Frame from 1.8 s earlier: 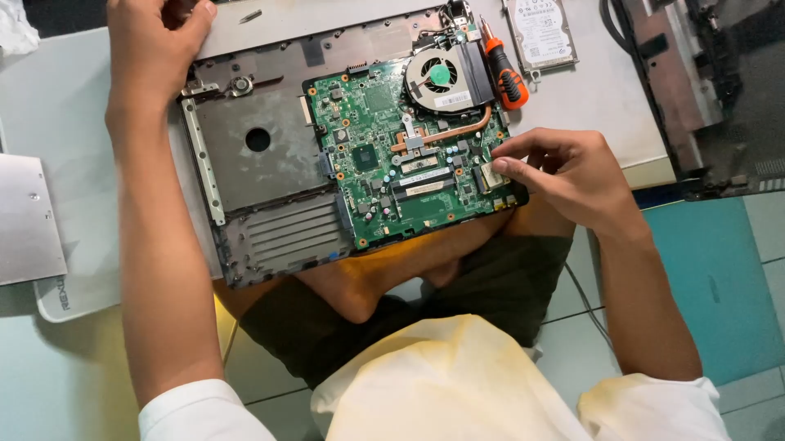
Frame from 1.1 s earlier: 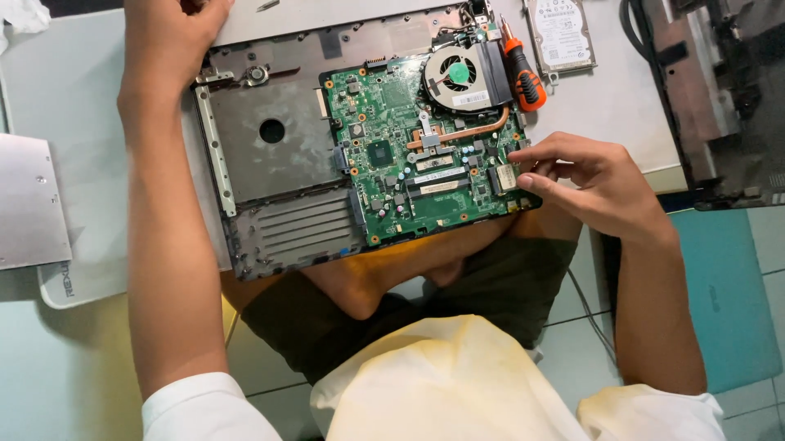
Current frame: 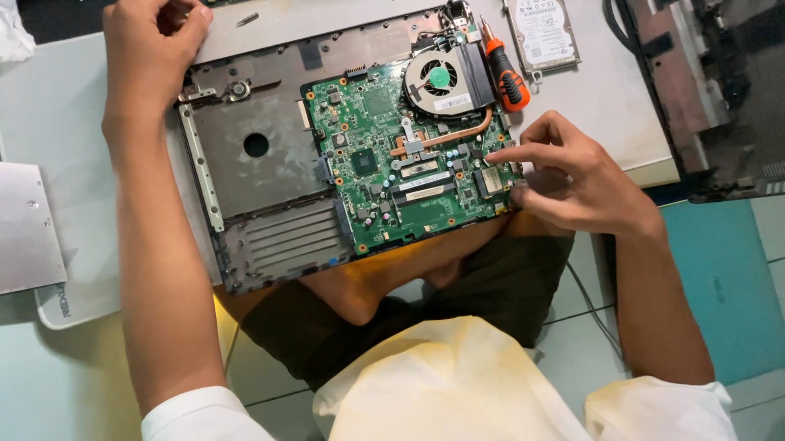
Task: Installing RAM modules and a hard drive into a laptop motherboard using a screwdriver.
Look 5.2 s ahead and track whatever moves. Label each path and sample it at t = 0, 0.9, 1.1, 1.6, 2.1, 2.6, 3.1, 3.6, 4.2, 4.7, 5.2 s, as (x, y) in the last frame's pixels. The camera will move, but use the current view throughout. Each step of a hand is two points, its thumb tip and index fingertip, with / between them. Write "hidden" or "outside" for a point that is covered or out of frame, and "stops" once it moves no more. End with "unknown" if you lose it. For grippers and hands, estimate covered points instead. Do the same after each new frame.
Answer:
orange and black screwdriver: (503, 70) (503, 70) (503, 70) (503, 70) (503, 70) (503, 70) (503, 70) (501, 68) (532, 54) outside outside
thin white antenna wire: (498, 164) (507, 164) (514, 149) (511, 144) (511, 157) (512, 153) (523, 153) (504, 151) stops
left hand: (202, 12)/(199, 8) (205, 13)/(190, 19) (204, 12)/(198, 12) (205, 5)/(201, 6) (486, 243)/(514, 184) (481, 235)/(514, 185) (484, 234)/(515, 180) (485, 221)/(505, 171) (488, 229)/(503, 173) (443, 60)/(444, 47) (385, 24)/(383, 26)
right hand: (518, 195)/(494, 166) (531, 193)/(525, 182) (544, 158)/(542, 149) (531, 152)/(521, 140) (530, 170)/(525, 155) (537, 171)/(533, 156) (541, 178)/(538, 154) (506, 71)/(515, 54) (531, 64)/(535, 46) outside outside

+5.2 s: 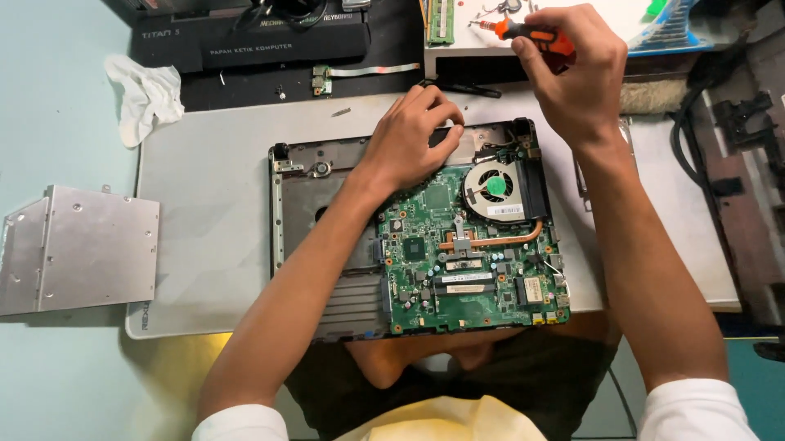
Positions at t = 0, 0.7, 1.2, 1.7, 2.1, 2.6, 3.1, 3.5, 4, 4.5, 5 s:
orange and black screwdriver: (532, 34) (510, 95) (510, 93) (511, 93) (513, 91) (508, 96) (531, 88) (703, 229) (653, 288) (640, 287) (629, 287)
left hand: (457, 128)/(454, 129) (448, 106)/(442, 99) (440, 106)/(440, 102) (439, 105)/(438, 105) (442, 108)/(447, 102) (444, 111)/(441, 108) (456, 110)/(454, 98) (520, 295)/(546, 286) (535, 302)/(539, 295) stops
right hand: (518, 39)/(529, 21) (502, 106)/(506, 85) (503, 104)/(508, 83) (504, 103)/(509, 83) (507, 101)/(512, 82) (501, 107)/(505, 88) (527, 102)/(545, 74) (694, 232)/(716, 204) (632, 295)/(652, 276) (618, 296)/(637, 275) (611, 297)/(629, 278)

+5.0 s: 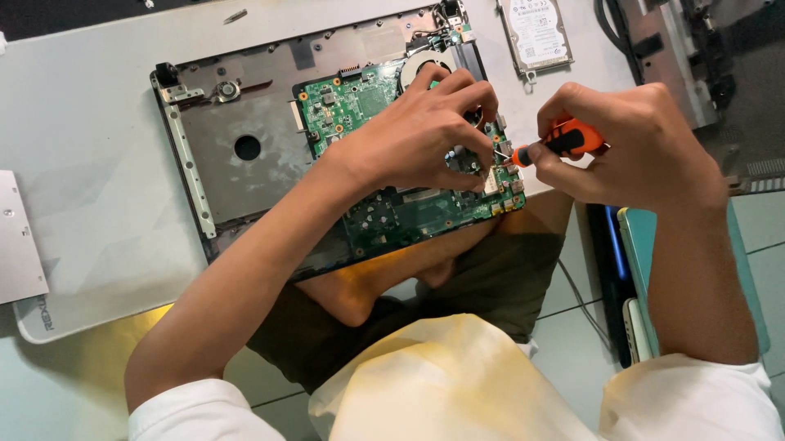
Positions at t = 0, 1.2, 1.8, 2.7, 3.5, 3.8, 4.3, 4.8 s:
orange and black screwdriver: (554, 143) (540, 130) (527, 136) (536, 146) (533, 148) (523, 154) (636, 31) (588, 1)
left hand: (475, 181)/(478, 172) (517, 170)/(527, 136) (517, 169)/(522, 155) (512, 187)/(524, 163) (486, 150)/(509, 147) (484, 148)/(507, 145) (490, 188)/(491, 171) (508, 183)/(488, 148)
right hand: (541, 156)/(554, 130) (521, 136)/(571, 94) (517, 160)/(546, 115) (539, 170)/(536, 144) (531, 174)/(527, 153) (536, 178)/(526, 154) (583, 76)/(599, 49) unknown

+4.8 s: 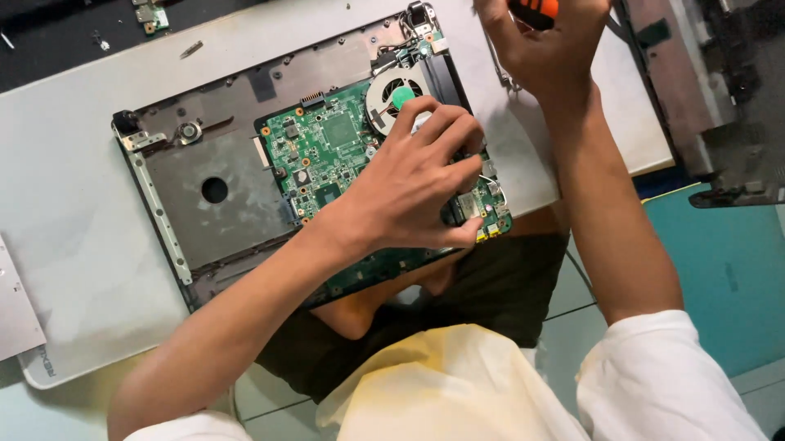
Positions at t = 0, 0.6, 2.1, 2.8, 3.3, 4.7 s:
orange and black screwdriver: (553, 18) outside outside outside outside (342, 13)
left hand: (478, 217)/(453, 184) outside/(242, 6) (172, 63)/(156, 53) (207, 57)/(205, 48) (205, 55)/(207, 52) (271, 51)/(267, 48)

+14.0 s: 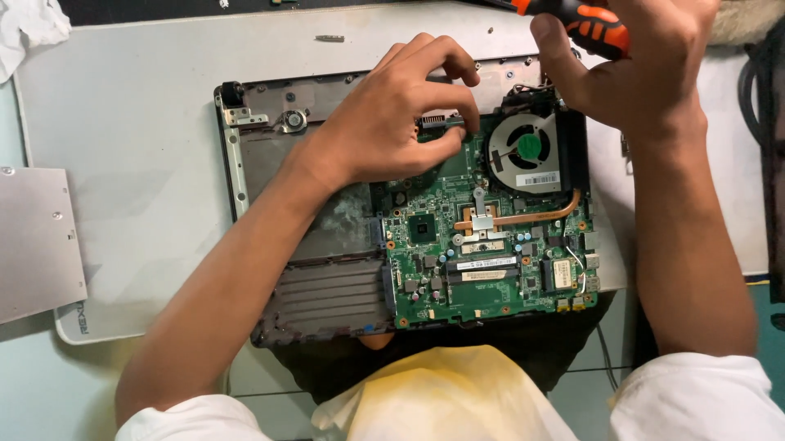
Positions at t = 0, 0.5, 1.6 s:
orange and black screwdriver: (570, 17) (561, 29) (548, 39)
left hand: (456, 127)/(459, 133) (427, 21)/outside (450, 40)/(449, 28)
right hand: (548, 14)/outside (540, 39)/(556, 9) (527, 46)/(545, 17)

